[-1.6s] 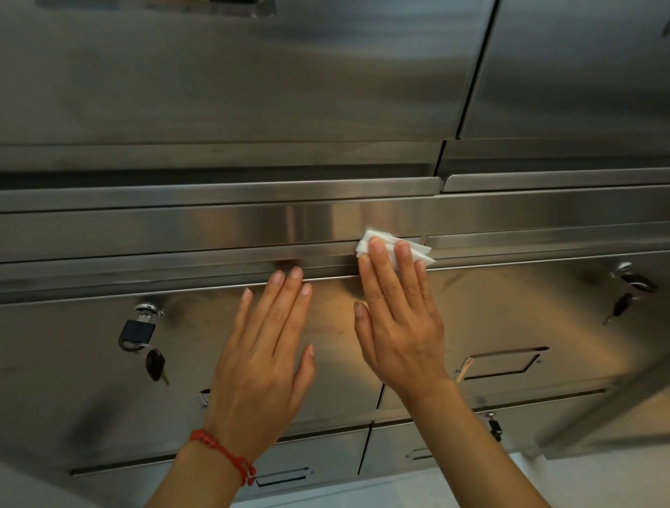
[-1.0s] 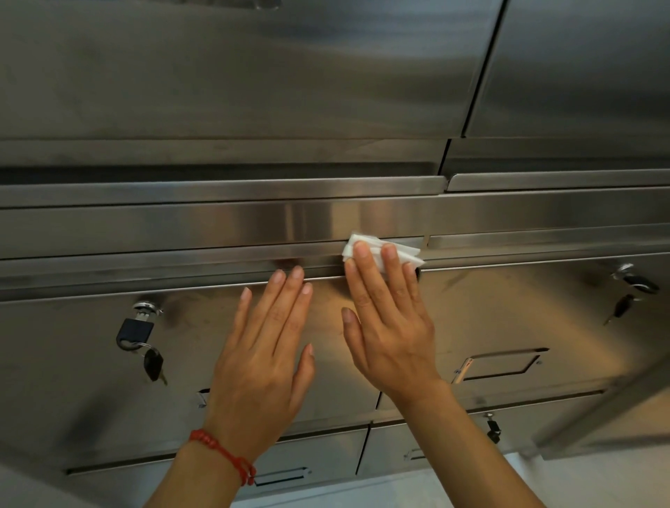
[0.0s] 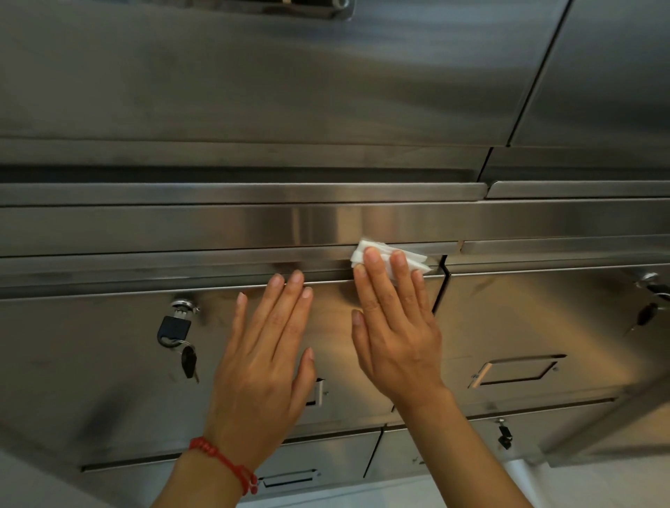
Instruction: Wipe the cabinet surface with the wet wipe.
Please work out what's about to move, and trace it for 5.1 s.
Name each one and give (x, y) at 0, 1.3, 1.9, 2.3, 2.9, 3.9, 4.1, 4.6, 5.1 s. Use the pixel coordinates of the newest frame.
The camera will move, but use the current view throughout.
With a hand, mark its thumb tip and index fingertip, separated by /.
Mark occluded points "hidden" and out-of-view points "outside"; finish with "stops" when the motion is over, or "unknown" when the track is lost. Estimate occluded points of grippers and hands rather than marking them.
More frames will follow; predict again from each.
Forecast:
white folded wet wipe: (387, 259) (351, 260) (325, 264) (315, 265) (302, 265) (301, 266) (273, 269) (269, 269) (264, 269)
left hand: (306, 336)/(302, 280) (291, 338)/(287, 282) (222, 346)/(211, 288) (220, 346)/(208, 290) (219, 343)/(209, 289) (217, 348)/(209, 289) (217, 351)/(209, 290) (174, 358)/(147, 294) (148, 353)/(120, 294)
right hand: (360, 301)/(368, 255) (328, 304)/(329, 258) (292, 309)/(296, 260) (286, 308)/(288, 261) (280, 309)/(279, 261) (272, 310)/(270, 259) (252, 314)/(243, 264) (245, 314)/(239, 264) (239, 314)/(238, 265)

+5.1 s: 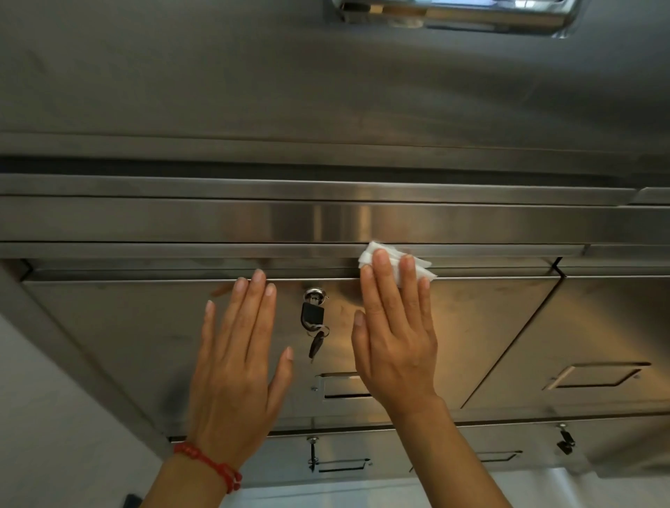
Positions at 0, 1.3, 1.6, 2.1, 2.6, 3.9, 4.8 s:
white folded wet wipe: (395, 263) (363, 263) (354, 263) (329, 263) (308, 262) (289, 262) (262, 266)
left hand: (288, 335)/(264, 280) (282, 336)/(267, 282) (273, 340)/(257, 281) (228, 336)/(205, 278) (225, 337)/(209, 278) (207, 342)/(189, 280) (157, 338)/(133, 277)
right hand: (363, 304)/(375, 258) (325, 308)/(340, 256) (320, 307)/(334, 258) (293, 309)/(306, 257) (277, 310)/(285, 257) (254, 310)/(266, 256) (207, 308)/(236, 255)

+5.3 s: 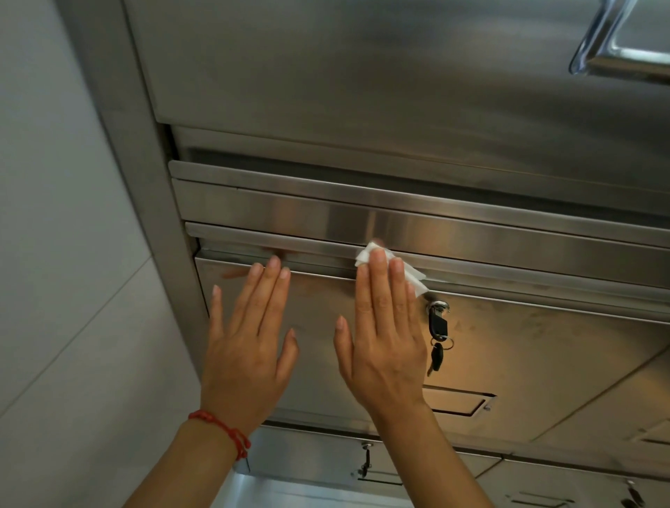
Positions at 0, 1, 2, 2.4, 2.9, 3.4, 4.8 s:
white folded wet wipe: (390, 269) (363, 264) (357, 261) (332, 259) (317, 256) (303, 255) (255, 245)
left hand: (290, 323)/(279, 266) (293, 323)/(279, 267) (288, 325)/(277, 266) (251, 314)/(231, 257) (246, 319)/(231, 259) (251, 313)/(233, 260) (233, 309)/(213, 271)
right hand: (345, 304)/(369, 258) (320, 303)/(340, 254) (322, 302)/(335, 255) (296, 299)/(311, 251) (287, 298)/(297, 250) (271, 296)/(281, 246) (230, 292)/(235, 243)

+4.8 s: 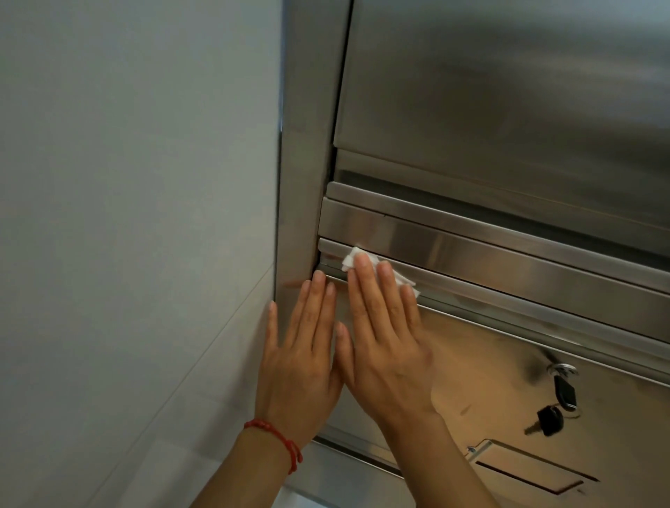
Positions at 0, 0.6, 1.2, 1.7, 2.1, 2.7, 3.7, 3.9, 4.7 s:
white folded wet wipe: (377, 270) (364, 266) (368, 266) (370, 265) (376, 267) (391, 271) (444, 288) (446, 288) (458, 292)
left hand: (343, 329)/(325, 286) (348, 336)/(327, 284) (346, 332)/(325, 284) (346, 330)/(324, 284) (343, 335)/(324, 285) (341, 338)/(323, 286) (376, 345)/(367, 286) (370, 350)/(368, 289) (364, 352)/(370, 287)
right hand: (345, 312)/(359, 266) (334, 307)/(343, 260) (332, 309)/(352, 258) (337, 313)/(356, 260) (345, 313)/(363, 262) (356, 316)/(379, 266) (402, 329)/(430, 280) (412, 331)/(436, 282) (424, 334)/(446, 287)

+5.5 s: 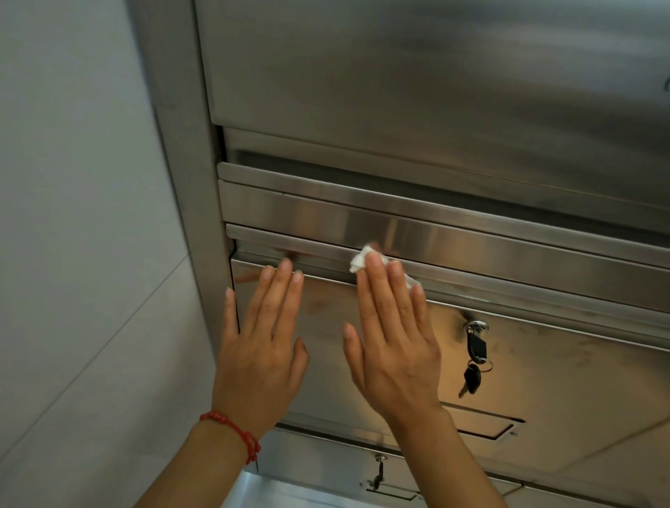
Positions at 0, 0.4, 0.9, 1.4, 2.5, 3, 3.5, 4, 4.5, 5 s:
white folded wet wipe: (379, 266) (387, 268) (409, 273) (407, 239) (417, 337) (575, 422) outside outside outside outside
left hand: (296, 333)/(292, 269) (295, 335)/(293, 268) (296, 333)/(291, 269) (298, 332)/(291, 270) (356, 363)/(346, 302) (513, 451)/(494, 383) outside/(651, 469) outside outside/(631, 477) outside/(580, 486)
right hand: (353, 311)/(369, 262) (360, 312)/(378, 263) (381, 313)/(399, 267) (407, 273)/(409, 235) (438, 367)/(421, 339) (601, 462)/(576, 428) outside outside outside outside

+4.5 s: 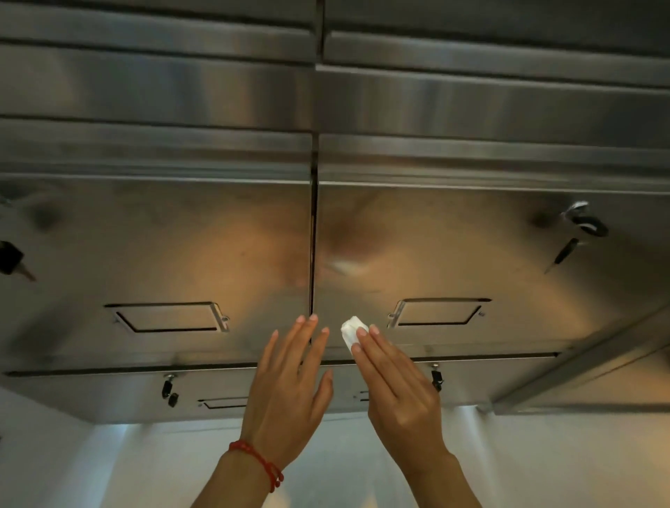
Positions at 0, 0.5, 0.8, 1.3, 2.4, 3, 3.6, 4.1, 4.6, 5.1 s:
white folded wet wipe: (355, 333) (355, 362) (349, 360) (337, 363) (322, 358) (324, 359) (330, 358) (332, 357) (331, 357) (320, 359)
left hand: (329, 359)/(322, 331) (333, 384)/(327, 353) (327, 384)/(325, 356) (315, 384)/(312, 361) (304, 377)/(296, 355) stops
right hand: (370, 359)/(358, 337) (364, 379)/(357, 367) (354, 376)/(348, 369) (341, 376)/(336, 372) (324, 371)/(319, 364) (330, 370)/(323, 364) (334, 369)/(328, 363) (340, 368)/(332, 363) (340, 367)/(331, 363) (332, 370)/(321, 364)

